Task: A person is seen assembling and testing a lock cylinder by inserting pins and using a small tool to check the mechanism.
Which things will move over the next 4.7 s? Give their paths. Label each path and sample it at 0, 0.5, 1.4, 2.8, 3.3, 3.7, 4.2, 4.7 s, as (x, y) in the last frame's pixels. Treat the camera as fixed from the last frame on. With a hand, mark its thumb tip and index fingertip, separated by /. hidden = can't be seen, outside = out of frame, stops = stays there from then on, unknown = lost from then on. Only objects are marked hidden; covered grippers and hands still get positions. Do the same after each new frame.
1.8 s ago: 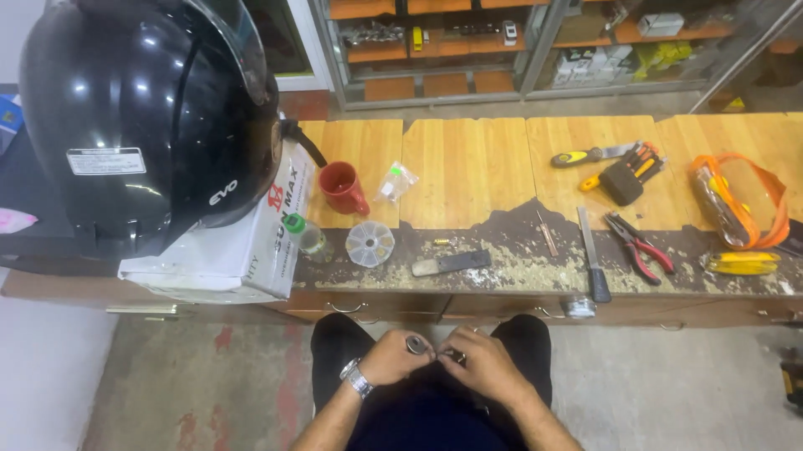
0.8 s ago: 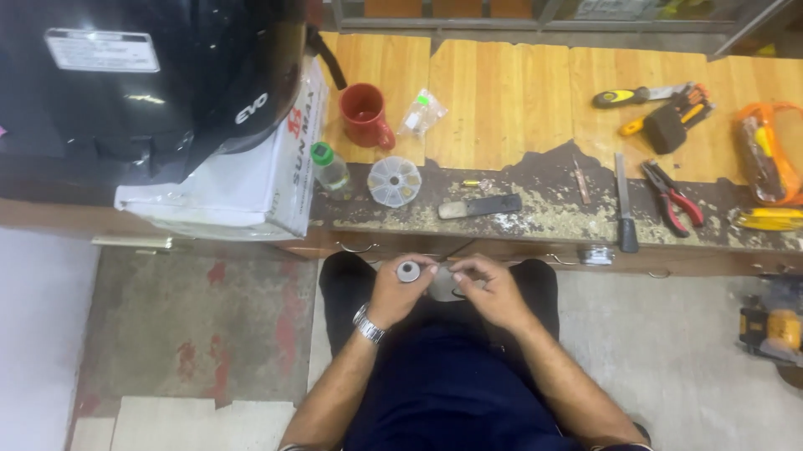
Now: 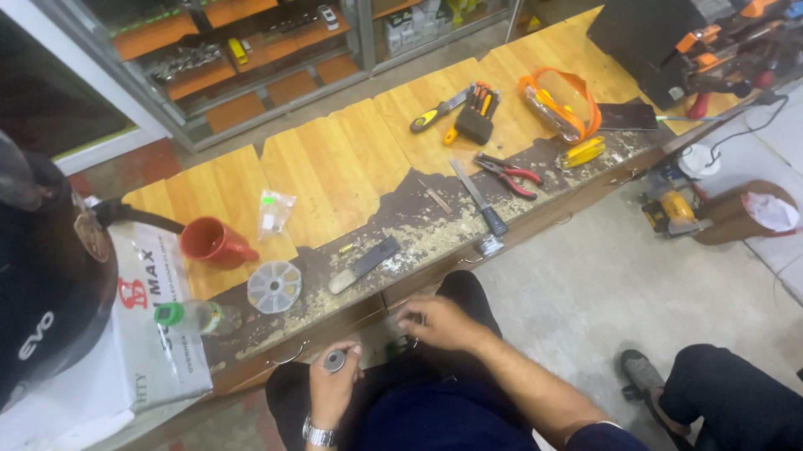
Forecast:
silver lock cylinder: (335, 361) (340, 355) (333, 344) (325, 367) (325, 371) (321, 376) stops
thin copper strip: (437, 198) (433, 200) (420, 315) (401, 319) (407, 305) (402, 312) stops
left hand: (359, 347)/(360, 346) (363, 345)/(365, 345) (358, 330)/(359, 328) (354, 345)/(355, 344) (352, 346)/(354, 346) stops
right hand: (401, 321)/(398, 320) (432, 199)/(441, 198) (419, 324)/(415, 312) (393, 325)/(388, 317) (397, 317)/(386, 310) (394, 319)/(382, 315) stops

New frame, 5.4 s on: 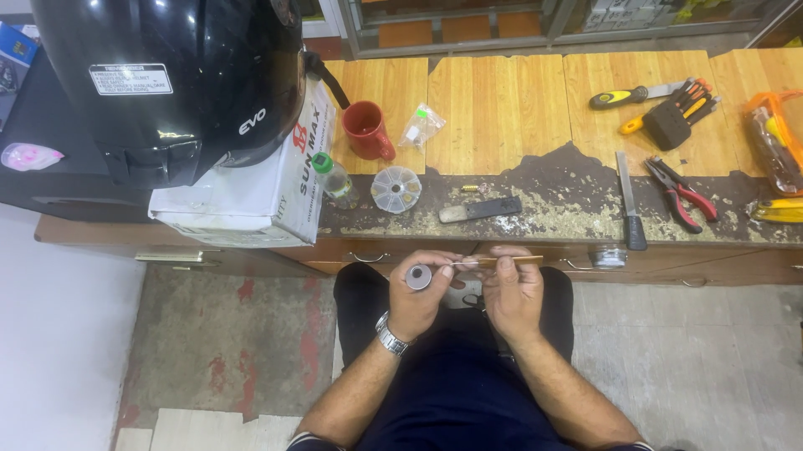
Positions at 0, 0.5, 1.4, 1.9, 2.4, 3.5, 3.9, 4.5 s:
silver lock cylinder: (419, 276) (414, 277) (394, 287) (393, 284) (406, 268) (396, 274) (413, 281) (425, 292)
thin copper strip: (506, 259) (495, 258) (574, 196) (570, 204) stops
small black-handled screwdriver: hidden hidden hidden hidden (707, 148) (475, 283) (476, 274) (479, 282)
left hand: (453, 267)/(451, 266) (447, 268)/(449, 269) (419, 280)/(423, 280) (417, 278)/(420, 279) (430, 262)/(431, 266) (426, 270)/(424, 268) (440, 281)/(440, 277) (452, 289)/(449, 281)
right hand: (502, 259)/(490, 252) (496, 257)/(484, 254) (560, 205)/(564, 197) (687, 176)/(682, 185) (683, 170)/(696, 166) (478, 294)/(476, 277) (465, 287)/(459, 267) (453, 289)/(453, 280)

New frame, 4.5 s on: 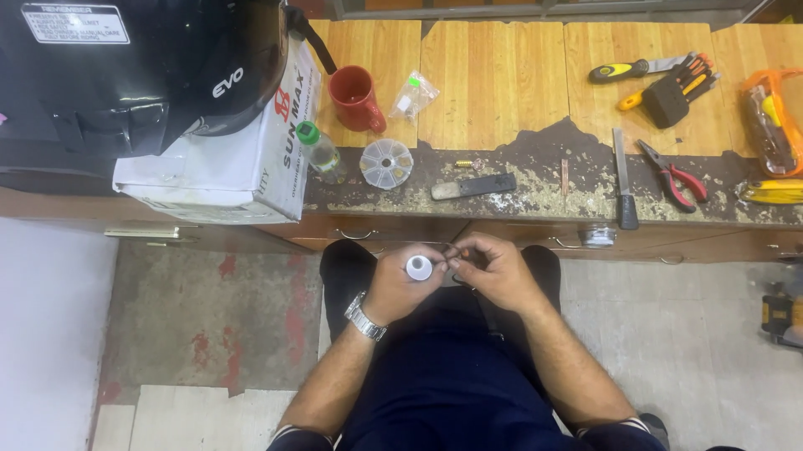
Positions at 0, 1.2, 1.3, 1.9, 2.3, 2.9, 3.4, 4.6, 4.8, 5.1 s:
silver lock cylinder: (419, 267) (388, 263) (387, 265) (389, 266) (392, 267) (393, 271) (400, 269) (352, 268) (353, 262) (347, 241)
small black-handled screwdriver: (474, 257) (455, 270) (454, 271) (461, 273) (461, 273) (463, 273) (464, 271) (538, 215) (540, 211) (547, 211)
left hand: (447, 264)/(443, 256) (422, 268)/(423, 268) (421, 270)/(422, 269) (422, 271)/(424, 271) (425, 273)/(426, 273) (426, 274)/(427, 272) (428, 269)/(431, 266) (380, 262)/(383, 260) (380, 255)/(383, 254) (372, 239)/(374, 237)
right hand: (448, 264)/(448, 255) (449, 267)/(438, 259) (449, 269)/(437, 261) (454, 270)/(440, 263) (454, 270)/(441, 264) (455, 271)/(443, 264) (448, 268)/(438, 261) (524, 217)/(517, 221) (524, 207)/(520, 221) (525, 204)/(527, 221)

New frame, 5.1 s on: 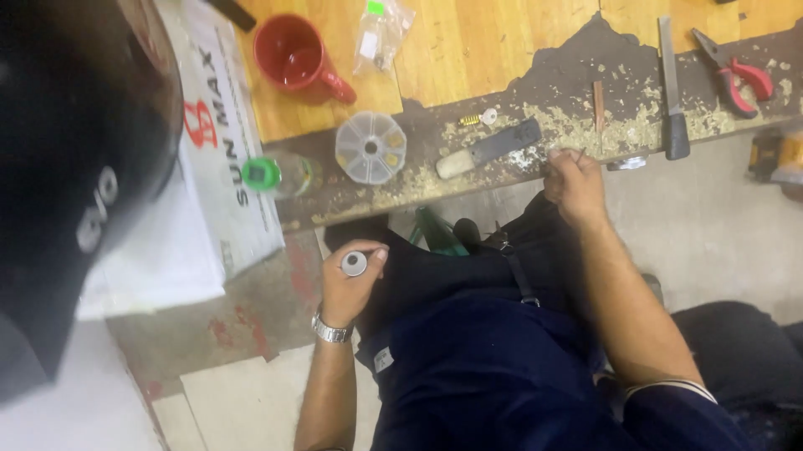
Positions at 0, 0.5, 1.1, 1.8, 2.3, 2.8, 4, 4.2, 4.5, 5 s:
silver lock cylinder: (354, 263) (352, 235) (360, 247) (440, 301) (433, 308) (424, 293) (371, 290) (367, 284) (345, 290) (349, 287)
small black-handled screwdriver: (580, 157) (571, 169) (552, 172) (538, 167) (536, 165) (539, 165) (584, 66) (568, 26) (580, 25) (565, 72)
left hand: (382, 252)/(383, 247) (386, 232)/(383, 229) (392, 242)/(390, 241) (472, 296)/(465, 288) (461, 303)/(457, 294) (452, 291)/(449, 283) (396, 283)/(396, 279) (392, 276)/(391, 273) (369, 280)/(370, 276) (372, 276)/(372, 273)
right hand: (551, 151)/(555, 172) (547, 155)/(549, 175) (539, 165)/(536, 185) (540, 171)/(532, 182) (533, 165)/(528, 176) (541, 175)/(531, 176) (587, 86)/(579, 74) (570, 40)/(572, 24) (572, 47)/(580, 24) (556, 85)/(570, 56)

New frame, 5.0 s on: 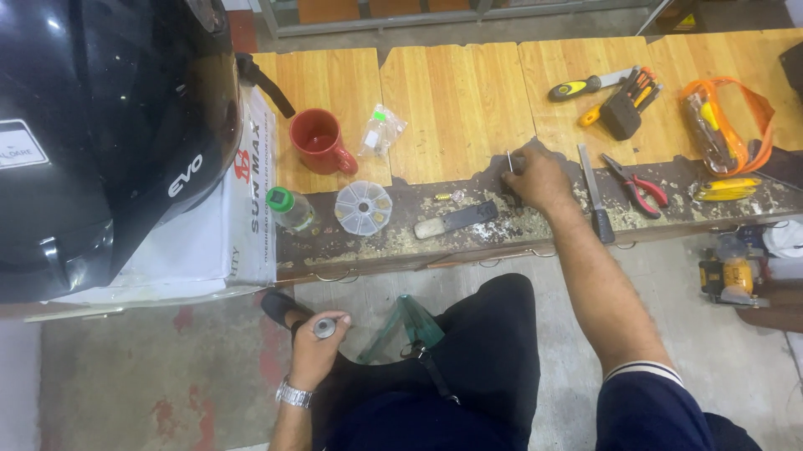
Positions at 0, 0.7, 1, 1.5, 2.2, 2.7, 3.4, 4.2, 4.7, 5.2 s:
silver lock cylinder: (325, 328) (308, 338) (307, 344) (316, 341) (311, 348) (309, 354) (393, 279) (396, 298) stops
left hand: (348, 320)/(348, 319) (332, 330)/(334, 328) (332, 333)/(334, 332) (340, 333)/(340, 331) (336, 339)/(337, 336) (333, 342)/(334, 340) (428, 272)/(424, 261) (428, 286)/(426, 277) (426, 289)/(425, 281) (422, 290)/(422, 283)
right hand: (503, 175)/(513, 159) (503, 174)/(491, 159) (520, 172)/(506, 151) (543, 163)/(542, 144) (472, 139)/(469, 140) (469, 140)/(475, 147) (440, 268)/(444, 259) (442, 288)/(437, 278) (433, 287)/(431, 281) (431, 284)/(429, 280)

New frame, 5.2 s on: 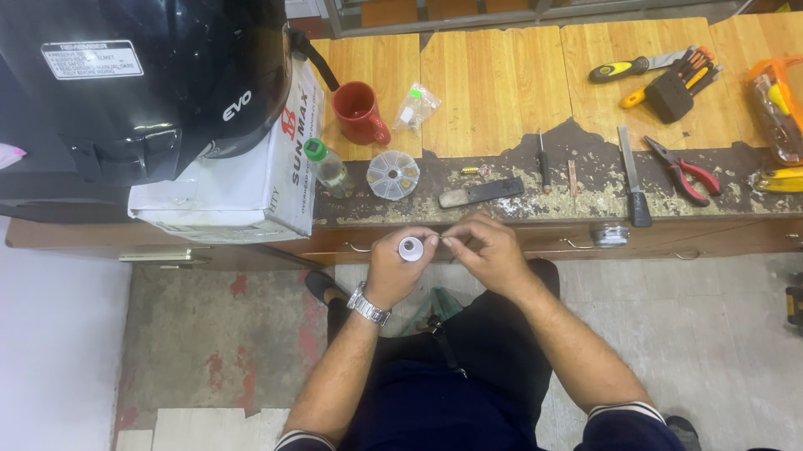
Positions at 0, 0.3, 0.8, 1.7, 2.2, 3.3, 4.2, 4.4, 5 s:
left hand: (436, 237)/(437, 233) (436, 237)/(437, 233) (436, 238)/(437, 234) (436, 241)/(439, 237) (438, 245)/(439, 242) (436, 247)/(437, 242) (435, 248)/(436, 244) stops

